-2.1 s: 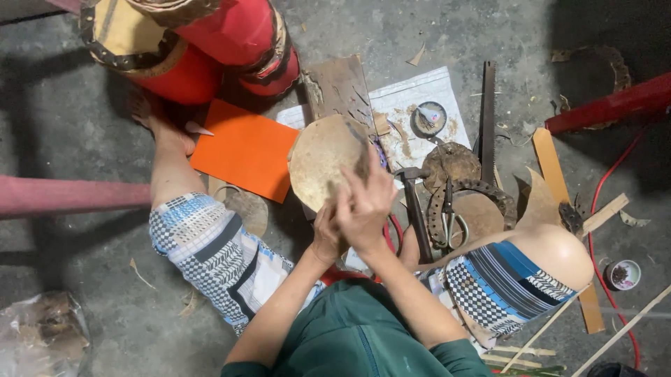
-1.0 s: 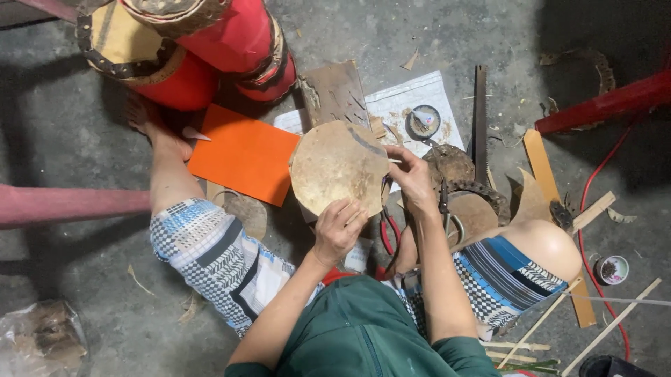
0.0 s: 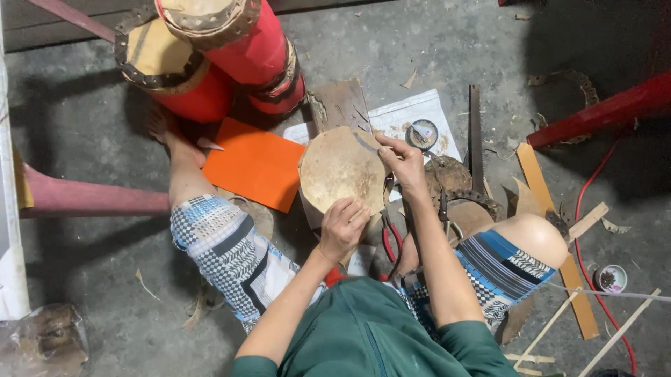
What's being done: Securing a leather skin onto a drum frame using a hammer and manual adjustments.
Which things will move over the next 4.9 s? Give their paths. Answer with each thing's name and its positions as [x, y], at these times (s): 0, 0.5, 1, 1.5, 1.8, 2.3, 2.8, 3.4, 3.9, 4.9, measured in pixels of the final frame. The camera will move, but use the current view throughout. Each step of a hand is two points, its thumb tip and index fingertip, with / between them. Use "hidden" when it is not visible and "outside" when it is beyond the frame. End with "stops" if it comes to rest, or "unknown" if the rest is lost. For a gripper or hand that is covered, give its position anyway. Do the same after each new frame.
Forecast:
round leather skin: [342, 173] [346, 171] [346, 168] [349, 168] [350, 166] [351, 164] [352, 164] [350, 164] [348, 165] [347, 172]
right hand: [378, 148]/[377, 136] [396, 143]/[391, 135] [463, 145]/[465, 143] [428, 138]/[428, 137] [425, 139]/[427, 139] [432, 138]/[432, 138] [431, 143]/[435, 138] [439, 134]/[437, 132] [429, 86]/[436, 80] [453, 156]/[452, 149]

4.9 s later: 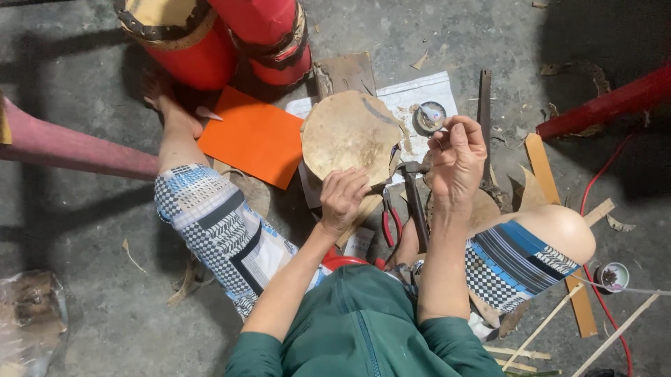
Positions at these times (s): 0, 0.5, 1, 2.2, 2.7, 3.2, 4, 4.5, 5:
claw hammer: [413, 197] [413, 197] [413, 197] [413, 197] [413, 197] [414, 175] [448, 150] [442, 182] [422, 187]
small nail: [441, 130] [423, 164] [392, 180] [370, 183] [377, 186] [377, 185] hidden hidden hidden
right hand: [460, 125]/[459, 119] [437, 148]/[440, 145] [393, 175]/[400, 170] [375, 185]/[372, 183] [393, 184]/[386, 176] [414, 181]/[426, 179] [428, 148]/[450, 141] [396, 179]/[404, 165] [378, 181]/[384, 166]

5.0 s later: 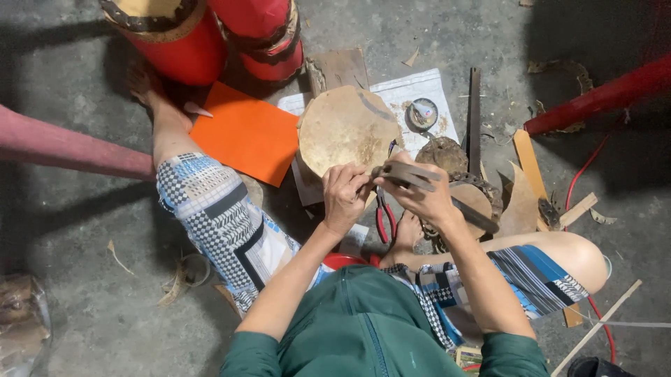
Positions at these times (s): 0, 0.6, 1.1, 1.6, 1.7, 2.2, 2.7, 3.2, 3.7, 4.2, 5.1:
claw hammer: [421, 184] [429, 182] [420, 184] [443, 176] [441, 177] [425, 184] [431, 182] [429, 184] [437, 182] [432, 185] [424, 190]
right hand: [379, 178]/[385, 163] [384, 176]/[390, 162] [378, 178]/[384, 167] [404, 167]/[414, 158] [399, 171]/[408, 161] [384, 177]/[390, 163] [393, 179]/[401, 166] [392, 180]/[400, 173] [398, 178]/[408, 166] [395, 181]/[402, 173] [386, 184]/[392, 169]

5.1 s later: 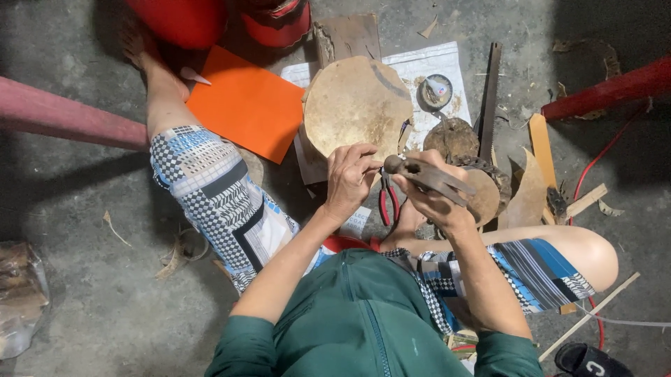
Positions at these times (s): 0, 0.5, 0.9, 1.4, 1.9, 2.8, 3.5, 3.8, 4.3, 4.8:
claw hammer: [433, 179] [446, 173] [422, 174] [430, 176] [433, 172] [426, 173] [479, 134] [455, 145] [409, 178] [404, 178]
left hand: [380, 167]/[381, 165] [377, 170]/[377, 163] [376, 166]/[379, 164] [371, 166]/[381, 160] [373, 166]/[378, 159] [374, 164]/[373, 161] [331, 140]/[316, 122] [378, 178]/[374, 150] [368, 152]/[378, 144] [366, 148]/[375, 141]
right hand: [392, 171]/[400, 155] [406, 166]/[413, 152] [388, 171]/[397, 158] [390, 166]/[398, 153] [396, 163]/[401, 148] [388, 165]/[395, 152] [450, 118]/[470, 118] [426, 133]/[447, 135] [411, 181]/[422, 161] [413, 172]/[420, 167]

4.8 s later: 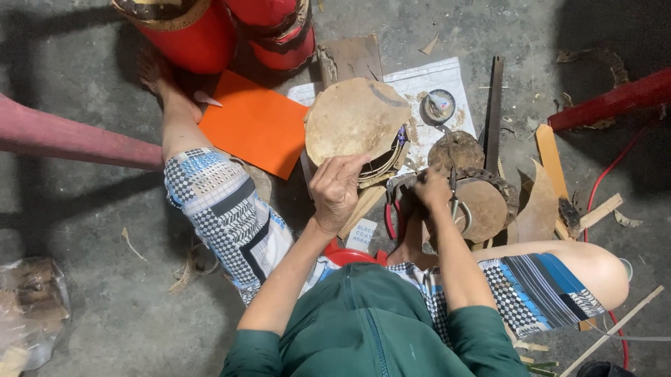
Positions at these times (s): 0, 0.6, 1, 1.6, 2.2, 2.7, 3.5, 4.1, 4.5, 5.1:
claw hammer: [409, 187] [443, 222] stops
left hand: [362, 161]/[371, 154] [367, 164]/[373, 158] [373, 169]/[376, 159] [371, 171]/[378, 168] [369, 168]/[376, 164] [368, 185]/[364, 183] [371, 161]/[369, 177] [373, 157]/[368, 172] stops
right hand: [419, 181]/[425, 176] [372, 176]/[380, 170] [376, 175]/[380, 179] [380, 174]/[380, 179] [377, 173]/[378, 177] [377, 175]/[382, 177] [369, 175]/[372, 176] [373, 173]/[375, 176] [374, 172]/[376, 175] [378, 171]/[378, 175]

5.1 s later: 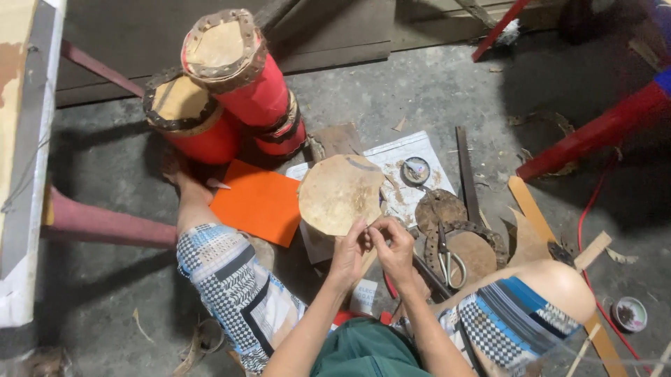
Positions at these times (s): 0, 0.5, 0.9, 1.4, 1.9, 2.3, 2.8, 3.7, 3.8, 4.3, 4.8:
red-handled pliers: [390, 285] [390, 285] [390, 285] [390, 285] [390, 285] [390, 285] [390, 285] [398, 248] [411, 237] [399, 237] [384, 248]
left hand: [365, 219]/[366, 231] [367, 221]/[368, 232] [367, 220]/[367, 231] [365, 221]/[365, 235] [363, 226]/[365, 223] [362, 228]/[363, 226] [361, 224]/[363, 224] [359, 224]/[364, 226] [355, 222]/[360, 228] [369, 233]/[364, 221] [368, 225]/[370, 224]
right hand: [369, 230]/[370, 234] [370, 231]/[370, 234] [371, 227]/[371, 234] [370, 228]/[369, 236] [447, 210]/[449, 210] [524, 222]/[534, 223] [446, 219]/[444, 220] [392, 247]/[389, 242] [403, 246]/[398, 235] [395, 247]/[398, 243] [384, 258]/[388, 254]

